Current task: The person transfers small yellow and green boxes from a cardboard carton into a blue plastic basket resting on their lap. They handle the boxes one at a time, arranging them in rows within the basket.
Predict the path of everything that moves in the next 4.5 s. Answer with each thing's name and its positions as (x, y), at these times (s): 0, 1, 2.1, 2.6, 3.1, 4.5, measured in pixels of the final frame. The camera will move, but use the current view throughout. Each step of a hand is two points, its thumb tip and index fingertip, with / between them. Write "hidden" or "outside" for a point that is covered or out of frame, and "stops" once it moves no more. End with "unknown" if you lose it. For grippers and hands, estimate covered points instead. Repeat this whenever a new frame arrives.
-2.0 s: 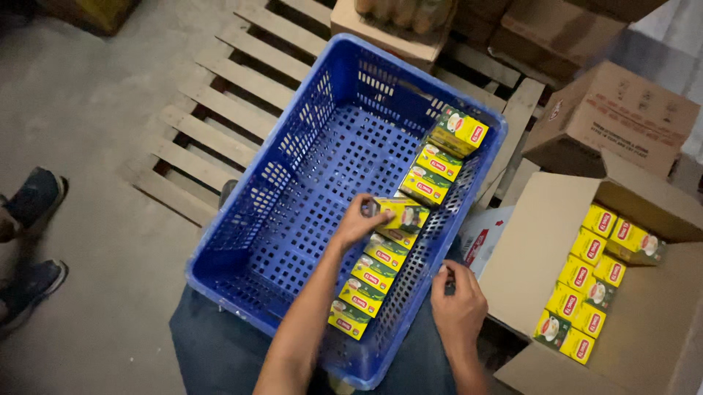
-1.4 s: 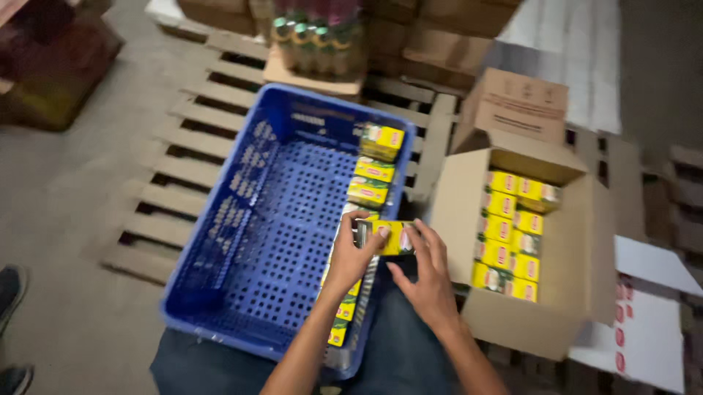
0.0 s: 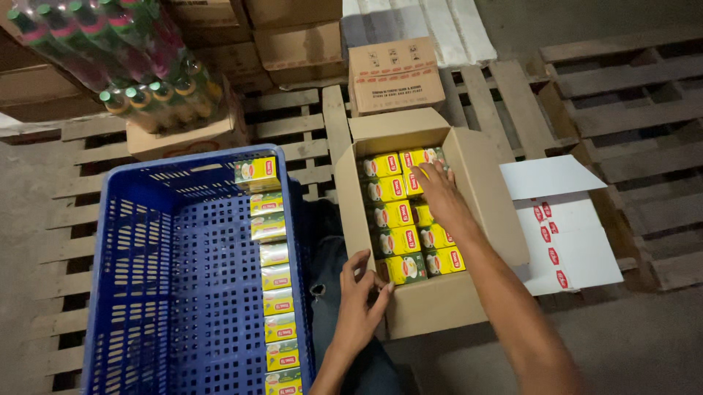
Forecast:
small yellow and green tea box: (256, 172) (256, 172) (256, 172) (253, 181) (240, 183) (433, 214)
left hand: (389, 285)/(381, 293) (390, 291)/(385, 292) (239, 248)/(241, 244) (259, 197)/(229, 177) (241, 189)/(226, 183) (400, 286)/(387, 239)
right hand: (446, 197)/(414, 169) (430, 203)/(414, 164) (310, 301)/(305, 289) unknown

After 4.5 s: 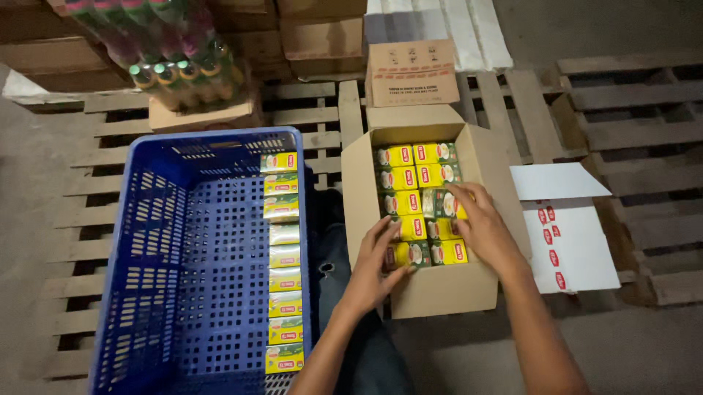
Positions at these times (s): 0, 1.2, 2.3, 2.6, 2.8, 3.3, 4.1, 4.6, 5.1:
small yellow and green tea box: (281, 208) (281, 208) (281, 208) (281, 208) (281, 208) (281, 208) (270, 220) (284, 241) (376, 255)
left hand: (408, 267)/(400, 221) (413, 268)/(408, 236) (412, 269)/(407, 239) (376, 274)/(377, 248) (308, 263)/(309, 249) (273, 235)/(257, 205) (262, 221)/(253, 215) (278, 246)/(264, 221) (390, 269)/(364, 220)
right hand: (459, 224)/(445, 186) (455, 208)/(434, 176) (453, 219)/(450, 176) (394, 245)/(391, 244) (348, 286)/(334, 287) (318, 285)/(313, 278) (309, 281)/(304, 277) (333, 272)/(338, 248) (399, 281)/(386, 240)

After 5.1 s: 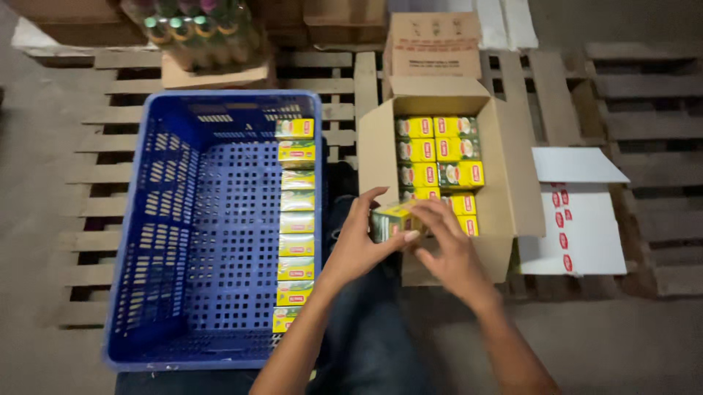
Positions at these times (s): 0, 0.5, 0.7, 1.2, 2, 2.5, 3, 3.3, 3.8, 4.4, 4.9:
small yellow and green tea box: (397, 222) (470, 196) (466, 197) stops
small yellow and green tea box: (295, 151) (295, 151) (295, 151) (295, 151) (295, 151) (295, 151) (295, 151) (295, 151) (295, 151) (297, 156) (281, 159)
left hand: (411, 235)/(386, 187) (422, 246)/(419, 213) (423, 243)/(420, 209) (422, 241)/(419, 211) (423, 241)/(419, 213) (425, 240)/(421, 214) (424, 252)/(422, 224) (379, 271)/(373, 245) (264, 249)/(260, 235) (287, 181)/(280, 142) (284, 170)/(268, 152)
right hand: (416, 250)/(407, 207) (477, 212)/(468, 181) (469, 214)/(459, 186) (460, 213)/(457, 185) (469, 205)/(450, 178) (457, 218)/(451, 174) (451, 222)/(456, 167) (458, 196)/(449, 161) (317, 255)/(315, 248) (330, 241)/(324, 236) (328, 240)/(323, 235)

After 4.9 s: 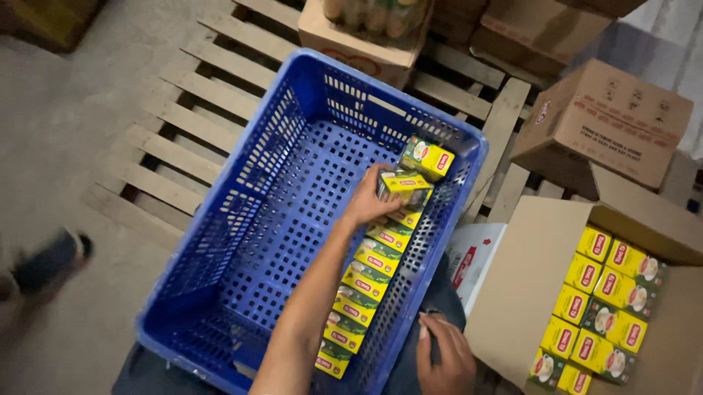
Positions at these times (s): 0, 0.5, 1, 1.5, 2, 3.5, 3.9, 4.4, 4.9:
small yellow and green tea box: (404, 188) (404, 254) (505, 383) outside (602, 388) (585, 388) stops
left hand: (400, 200)/(391, 169) (390, 253)/(375, 220) (496, 379)/(483, 320) outside/(603, 368) (553, 392)/(557, 346) (556, 385)/(550, 344) (554, 388)/(553, 348) (543, 382)/(548, 352) (527, 376)/(536, 353)
right hand: (427, 329)/(422, 317) (428, 340)/(423, 324) outside/(548, 390) outside/(669, 390) outside/(580, 362) (579, 387)/(585, 378) (582, 384)/(598, 324) (593, 332)/(626, 299) (606, 333)/(597, 305)

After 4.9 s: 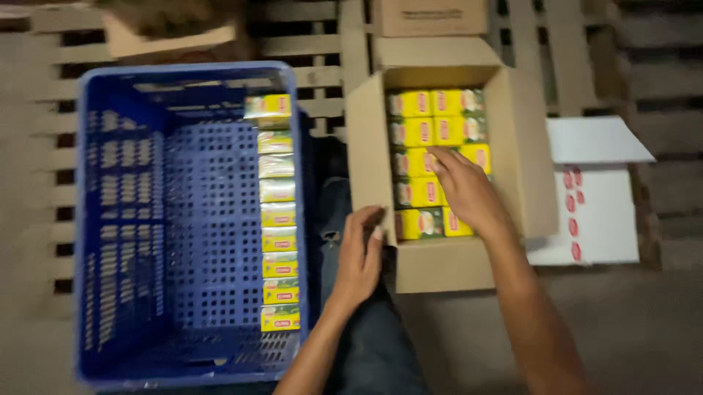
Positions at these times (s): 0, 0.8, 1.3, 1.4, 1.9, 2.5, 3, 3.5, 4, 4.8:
small yellow and green tea box: (268, 109) (268, 109) (271, 110) (270, 115) (245, 119) (354, 218) (425, 201) (413, 92) stops
left hand: (376, 230)/(379, 210) (230, 165)/(223, 147) (275, 136)/(248, 100) (272, 138)/(254, 106) (258, 140)/(230, 110) (361, 242)/(343, 193) (406, 223)/(396, 174) (394, 204)/(368, 158) (393, 199)/(368, 163) (394, 201)/(370, 166)
right hand: (436, 166)/(425, 149) (291, 220)/(287, 211) (310, 228)/(309, 218) (306, 227)/(307, 219) (293, 220)/(291, 215) (381, 249)/(386, 207) (436, 221)/(431, 174) (415, 113)/(411, 72) (416, 106)/(404, 76) (414, 112)/(403, 92)

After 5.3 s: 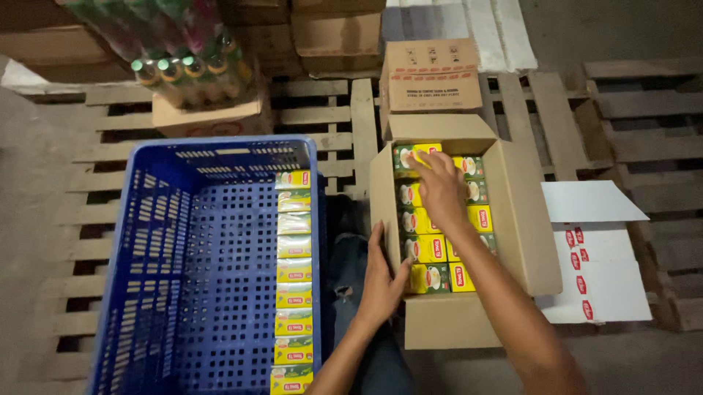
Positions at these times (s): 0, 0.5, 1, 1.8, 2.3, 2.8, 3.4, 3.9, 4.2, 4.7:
small yellow and green tea box: (293, 201) (293, 201) (293, 201) (290, 180) (281, 176) (291, 221) (375, 281) (471, 191) (470, 154) (464, 156)
left hand: (406, 261)/(380, 226) (331, 311)/(335, 294) (266, 268)/(266, 258) (287, 174)/(276, 180) (270, 171)/(267, 179) (276, 221)/(264, 231) (357, 276)/(341, 280) (405, 273)/(393, 241) (406, 271)/(385, 238) (406, 269)/(386, 237)
right hand: (425, 182)/(407, 160) (329, 259)/(320, 253) (313, 281)/(310, 275) (350, 296)/(345, 290) (314, 278)/(308, 276) (317, 282)/(312, 270) (373, 304)/(369, 262) (473, 210)/(473, 172) (468, 171)/(464, 140) (470, 180)/(455, 149)

